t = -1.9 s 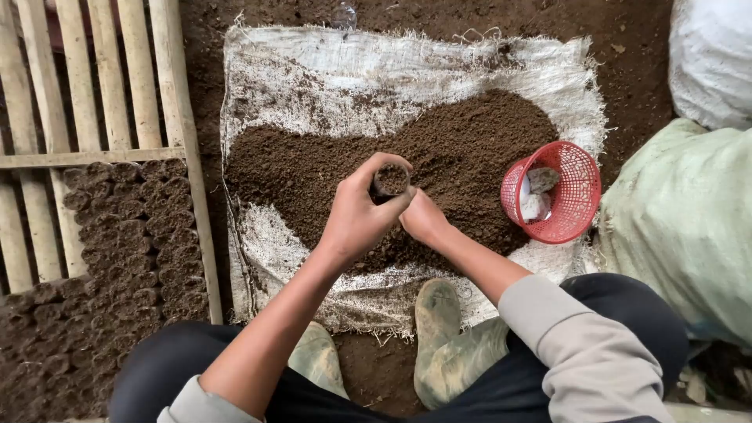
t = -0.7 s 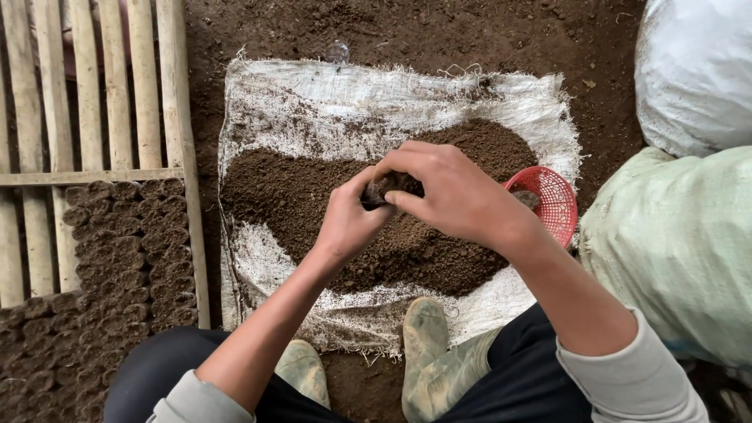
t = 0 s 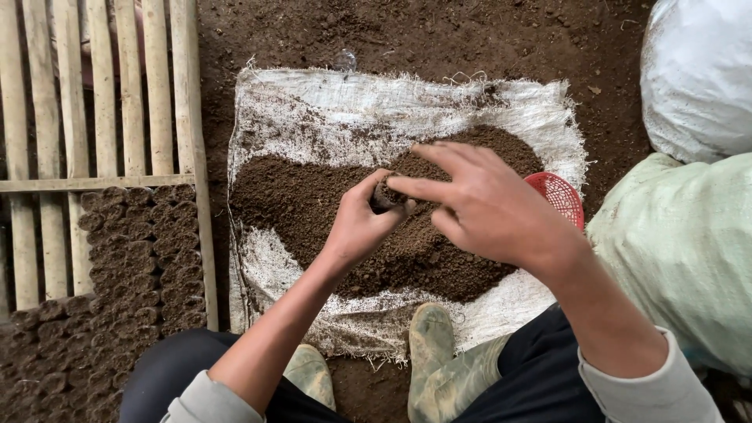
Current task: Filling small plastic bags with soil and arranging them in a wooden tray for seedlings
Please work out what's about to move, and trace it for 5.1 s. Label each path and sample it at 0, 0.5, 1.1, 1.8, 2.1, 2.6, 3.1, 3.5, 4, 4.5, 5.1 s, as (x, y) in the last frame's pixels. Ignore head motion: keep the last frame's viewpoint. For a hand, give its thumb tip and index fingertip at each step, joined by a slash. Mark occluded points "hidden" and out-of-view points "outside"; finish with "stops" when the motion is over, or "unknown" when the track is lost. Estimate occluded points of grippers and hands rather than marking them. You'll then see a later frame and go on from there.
small soil-filled plastic bag: (387, 195) (391, 194) (384, 193) (383, 192) (384, 193) (398, 204) (399, 206) (393, 188) (387, 182) (390, 189) (389, 188)
left hand: (411, 203)/(410, 193) (417, 207)/(416, 185) (411, 204)/(405, 189) (411, 199)/(408, 189) (410, 200)/(407, 189) (416, 221)/(421, 200) (415, 226)/(422, 204) (413, 204)/(403, 175) (401, 193)/(397, 163) (405, 207)/(412, 179) (413, 200)/(407, 178)
right hand: (438, 206)/(390, 176) (446, 191)/(406, 173) (439, 215)/(382, 176) (428, 215)/(383, 181) (428, 207)/(391, 175) (406, 193)/(415, 184) (404, 201)/(417, 195) (415, 173)/(418, 186) (419, 155)/(414, 185) (404, 261)/(398, 225) (398, 243)/(393, 222)

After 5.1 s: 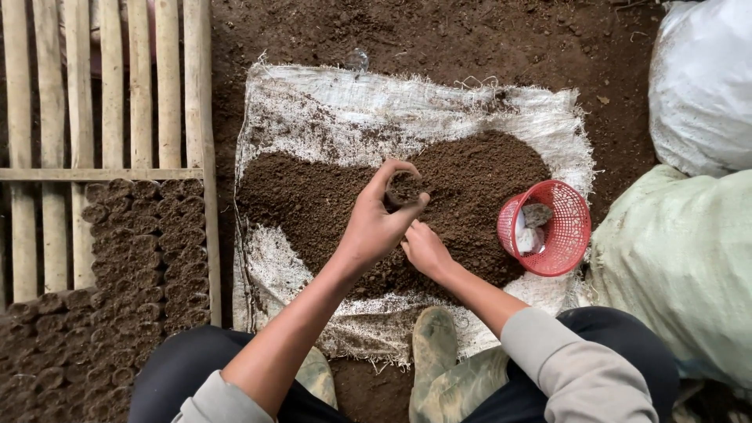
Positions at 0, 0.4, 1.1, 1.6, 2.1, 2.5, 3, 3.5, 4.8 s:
small soil-filled plastic bag: (402, 189) (403, 191) (403, 195) (406, 194) (405, 193) (401, 197) (399, 197) (410, 208) (203, 254)
left hand: (426, 202)/(421, 179) (428, 199)/(420, 178) (421, 203)/(422, 185) (425, 207)/(425, 185) (427, 209)/(417, 159) (422, 207)/(422, 183) (426, 206)/(420, 185) (414, 231)/(426, 190) (191, 283)/(182, 239)
right hand: (404, 244)/(399, 222) (421, 225)/(421, 216) (425, 197)/(410, 179) (430, 186)/(411, 175) (429, 186)/(410, 169) (417, 220)/(395, 169) (416, 219)/(396, 170) (427, 217)/(406, 186) (206, 273)/(187, 251)

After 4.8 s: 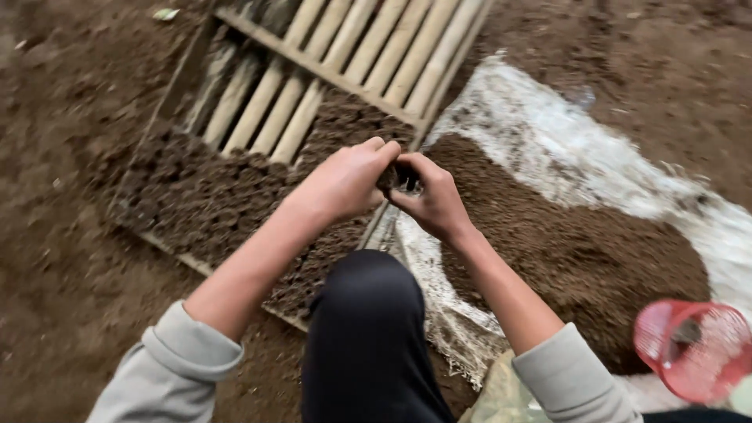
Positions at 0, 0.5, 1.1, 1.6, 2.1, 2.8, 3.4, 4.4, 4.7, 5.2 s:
small soil-filled plastic bag: (396, 177) (306, 125) (224, 114) (233, 138) (219, 134) (219, 140) (213, 141) (222, 141) (227, 137) hidden
left hand: (371, 193)/(389, 156) (299, 140)/(310, 118) (231, 124)/(231, 108) (227, 149)/(233, 131) (227, 139)/(234, 132) (235, 151)/(237, 139) (230, 147)/(227, 145) (235, 147)/(234, 146) (243, 147)/(236, 144) (234, 116)/(243, 107)
right hand: (387, 193)/(390, 168) (316, 145)/(314, 120) (426, 147)/(431, 124) (549, 182)/(548, 169) (535, 194)/(529, 185) (520, 206)/(512, 199) (519, 220)/(510, 213) (526, 232)/(519, 225) (526, 235)/(521, 229) (547, 302)/(548, 284)

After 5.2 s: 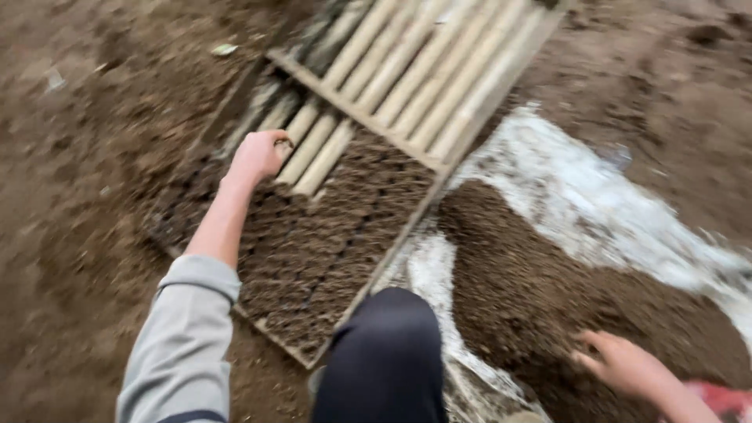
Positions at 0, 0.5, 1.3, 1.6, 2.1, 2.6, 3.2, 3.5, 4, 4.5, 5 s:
small clear plastic bag: hidden hidden hidden outside outside (687, 377) (636, 351) (646, 361) (628, 365) (634, 367) (637, 371)
left hand: (280, 152)/(288, 144) (448, 198)/(469, 186) outside outside outside (650, 330)/(645, 326) (626, 349)/(624, 347) (632, 351)/(631, 349) (637, 340)/(629, 351) (643, 355)/(644, 348) (651, 346)/(635, 359)
right hand: (580, 359)/(580, 339) (653, 380)/(656, 357) outside outside outside (690, 408)/(696, 400) (671, 353)/(652, 342) (672, 355)/(650, 357) (654, 354)/(634, 354) (663, 349)/(635, 363) (681, 354)/(653, 351)

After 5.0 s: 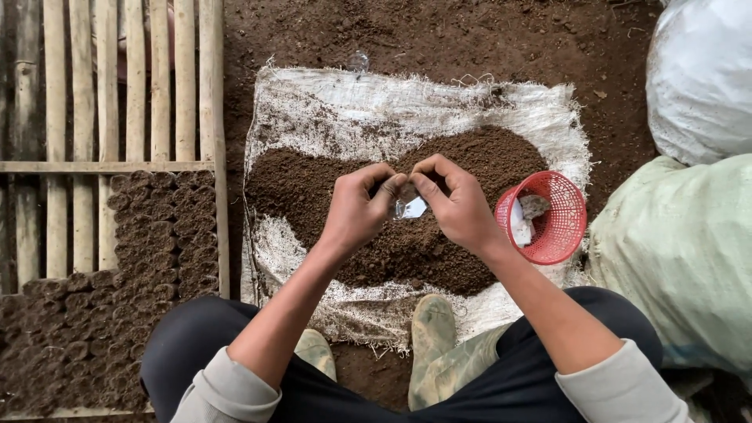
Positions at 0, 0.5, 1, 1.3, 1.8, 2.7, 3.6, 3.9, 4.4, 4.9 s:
left hand: (409, 177)/(407, 195) (405, 177)/(410, 188) (408, 178)/(411, 182) (408, 181)/(407, 176) (407, 176)/(408, 189) (404, 178)/(405, 188) (405, 175)/(409, 186) (402, 175)/(407, 188) (410, 181)/(411, 184) (402, 178)/(402, 185)

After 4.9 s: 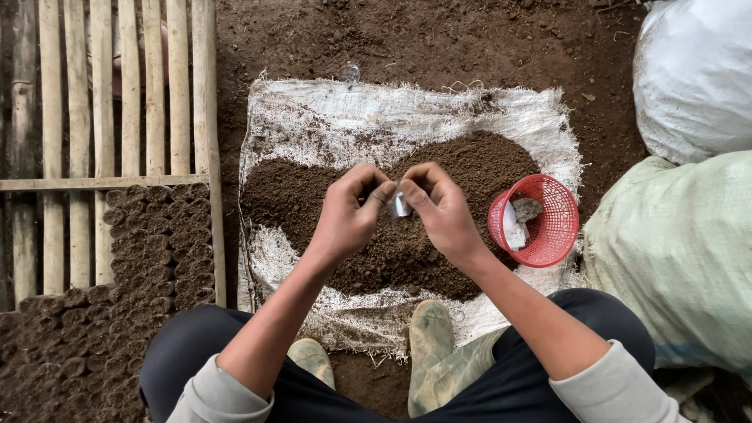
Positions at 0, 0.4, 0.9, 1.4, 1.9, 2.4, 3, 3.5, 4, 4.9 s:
small clear plastic bag: (399, 203) (403, 204) (403, 213) (405, 216) (419, 215) (415, 212) (407, 193) (412, 172) (406, 184) (409, 176)
left hand: (392, 186)/(393, 194) (400, 189)/(398, 195) (403, 196)/(402, 206) (406, 199)/(405, 204) (407, 217)/(407, 221) (414, 213)/(409, 208) (401, 190)/(407, 186) (410, 202)/(412, 171) (396, 193)/(399, 186) (407, 204)/(410, 179)
right hand: (405, 180)/(399, 188) (410, 176)/(403, 187) (409, 187)/(397, 185) (415, 186)/(409, 192) (411, 179)/(406, 194) (401, 188)/(399, 200) (425, 160)/(416, 170) (416, 173)/(419, 172) (412, 184)/(411, 181) (418, 179)/(419, 177)

